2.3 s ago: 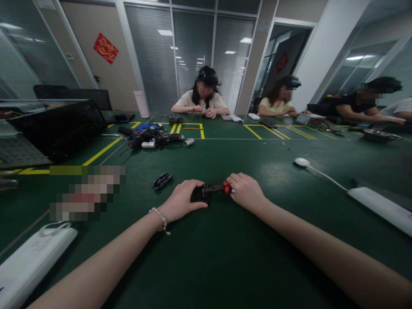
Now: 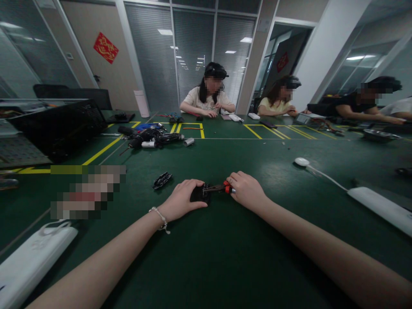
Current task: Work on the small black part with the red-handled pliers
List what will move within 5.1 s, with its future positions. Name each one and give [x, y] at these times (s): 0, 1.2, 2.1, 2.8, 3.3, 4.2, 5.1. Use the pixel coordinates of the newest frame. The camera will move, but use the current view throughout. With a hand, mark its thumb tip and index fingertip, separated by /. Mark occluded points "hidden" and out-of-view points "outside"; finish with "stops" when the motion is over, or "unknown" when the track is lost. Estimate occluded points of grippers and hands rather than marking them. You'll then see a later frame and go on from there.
red-handled pliers: [226, 187] [226, 187] [233, 176] [233, 174] [223, 186] stops
right hand: [232, 190]/[227, 181] [233, 189]/[228, 182] [238, 178]/[236, 174] [239, 178]/[235, 171] [230, 188]/[223, 180] stops

